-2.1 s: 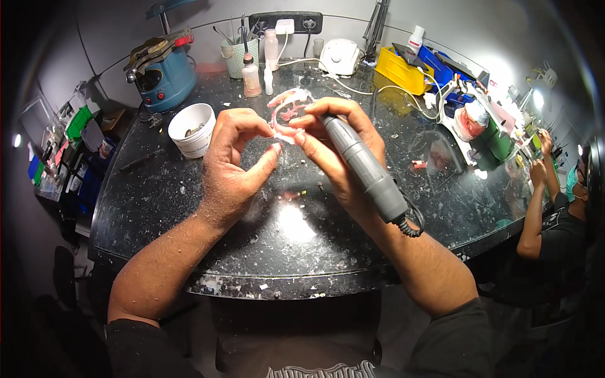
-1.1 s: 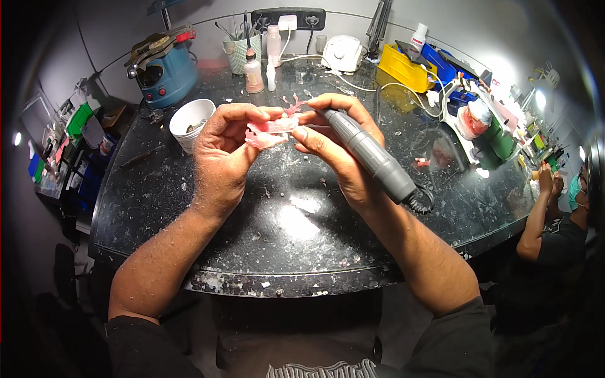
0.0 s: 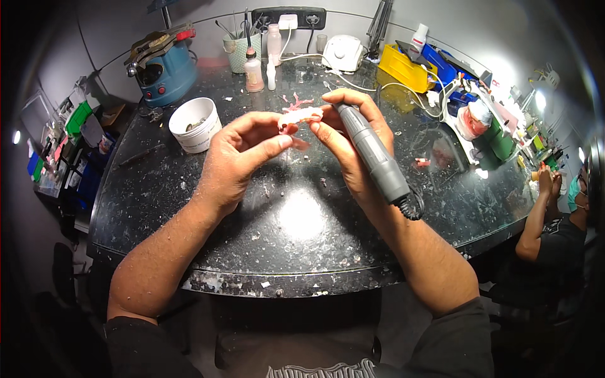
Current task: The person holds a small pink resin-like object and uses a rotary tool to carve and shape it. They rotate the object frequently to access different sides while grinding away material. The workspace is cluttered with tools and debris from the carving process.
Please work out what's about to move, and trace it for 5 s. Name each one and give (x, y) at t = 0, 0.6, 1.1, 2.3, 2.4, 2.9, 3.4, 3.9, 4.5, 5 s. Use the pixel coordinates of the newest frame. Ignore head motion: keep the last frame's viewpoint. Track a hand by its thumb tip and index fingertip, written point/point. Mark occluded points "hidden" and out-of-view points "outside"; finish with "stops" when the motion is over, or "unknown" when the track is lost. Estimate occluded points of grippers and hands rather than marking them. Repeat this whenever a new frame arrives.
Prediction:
pink denture with white teeth: (299, 119) (291, 116) (292, 119) (291, 119) (292, 119) (291, 119) (290, 118) stops
gray rotary tool: (372, 152) (362, 177) (362, 176) (357, 180) (358, 180) (357, 180) (358, 180) (362, 171) (356, 173) (352, 174)
right hand: (316, 123)/(325, 98) (304, 150)/(313, 122) (303, 147)/(311, 122) (299, 152)/(307, 123) (300, 152)/(307, 123) (299, 152)/(307, 122) (298, 151)/(307, 123) (307, 142)/(315, 117) (298, 148)/(307, 120) (295, 150)/(304, 120)

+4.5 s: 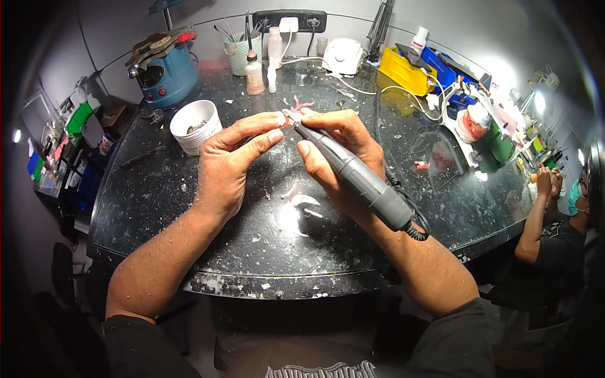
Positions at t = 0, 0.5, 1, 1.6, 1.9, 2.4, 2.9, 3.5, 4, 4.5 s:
gray rotary tool: (357, 177) (353, 178) (351, 181) (352, 180) (348, 182) (349, 181) (347, 182) (349, 184) (373, 160) (377, 158)
right hand: (300, 151)/(309, 123) (296, 153)/(306, 124) (295, 154)/(304, 124) (295, 154)/(304, 124) (295, 156)/(303, 125) (293, 157)/(302, 125) (294, 157)/(303, 126) (295, 155)/(302, 126) (316, 123)/(328, 98) (319, 126)/(331, 96)

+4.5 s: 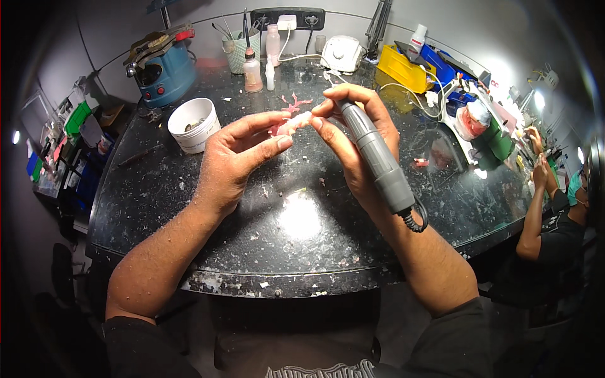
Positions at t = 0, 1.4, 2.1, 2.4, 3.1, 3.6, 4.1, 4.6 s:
gray rotary tool: (375, 155) (392, 148) (394, 145) (393, 146) (389, 149) (383, 152) (378, 152) (368, 158)
right hand: (317, 124)/(328, 93) (332, 115)/(333, 107) (334, 111)/(333, 106) (331, 112)/(333, 107) (325, 117)/(325, 109) (317, 123)/(319, 113) (314, 126)/(315, 117) (302, 139)/(302, 125)

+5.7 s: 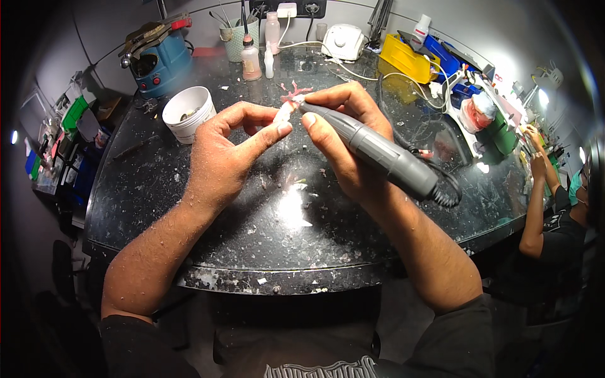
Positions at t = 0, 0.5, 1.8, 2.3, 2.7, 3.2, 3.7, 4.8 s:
pink denture with white teeth: (286, 111) (286, 108) (292, 111) (292, 111) (288, 111) (285, 110) (279, 110) (308, 119)
gray rotary tool: (372, 148) (379, 144) (391, 137) (390, 140) (384, 142) (376, 144) (368, 148) (362, 52)
left hand: (282, 133)/(279, 121) (281, 132)/(279, 120) (287, 141)/(283, 123) (288, 140)/(283, 125) (285, 135)/(282, 123) (279, 129)/(278, 118) (279, 123)/(283, 115) (293, 136)/(296, 112)
right hand: (304, 121)/(312, 105) (317, 108)/(324, 97) (327, 101)/(329, 94) (324, 105)/(326, 95) (317, 111)/(319, 99) (311, 117)/(313, 102) (301, 126)/(302, 106) (349, 42)/(351, 36)

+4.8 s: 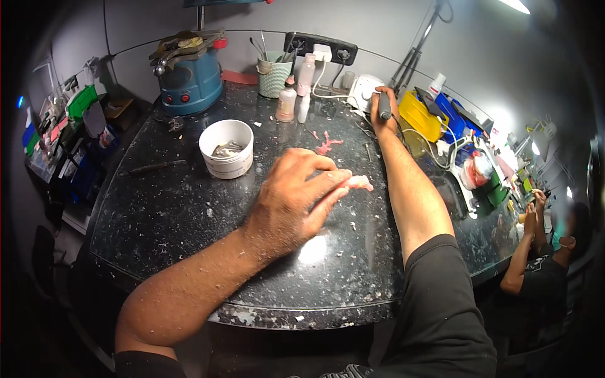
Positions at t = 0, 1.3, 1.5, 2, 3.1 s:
pink denture with white teeth: (357, 182) (327, 185) (328, 186) (327, 189) (327, 183)
gray rotary tool: (384, 106) (401, 229) (401, 232) (400, 234) (409, 229)
left hand: (341, 195)/(349, 175) (320, 195)/(326, 179) (317, 195)/(329, 179) (317, 198)/(331, 182) (325, 191)/(331, 178)
right hand: (374, 94)/(376, 88) (357, 213)/(357, 193) (355, 216)/(356, 197) (352, 219)/(353, 201) (364, 208)/(366, 187)

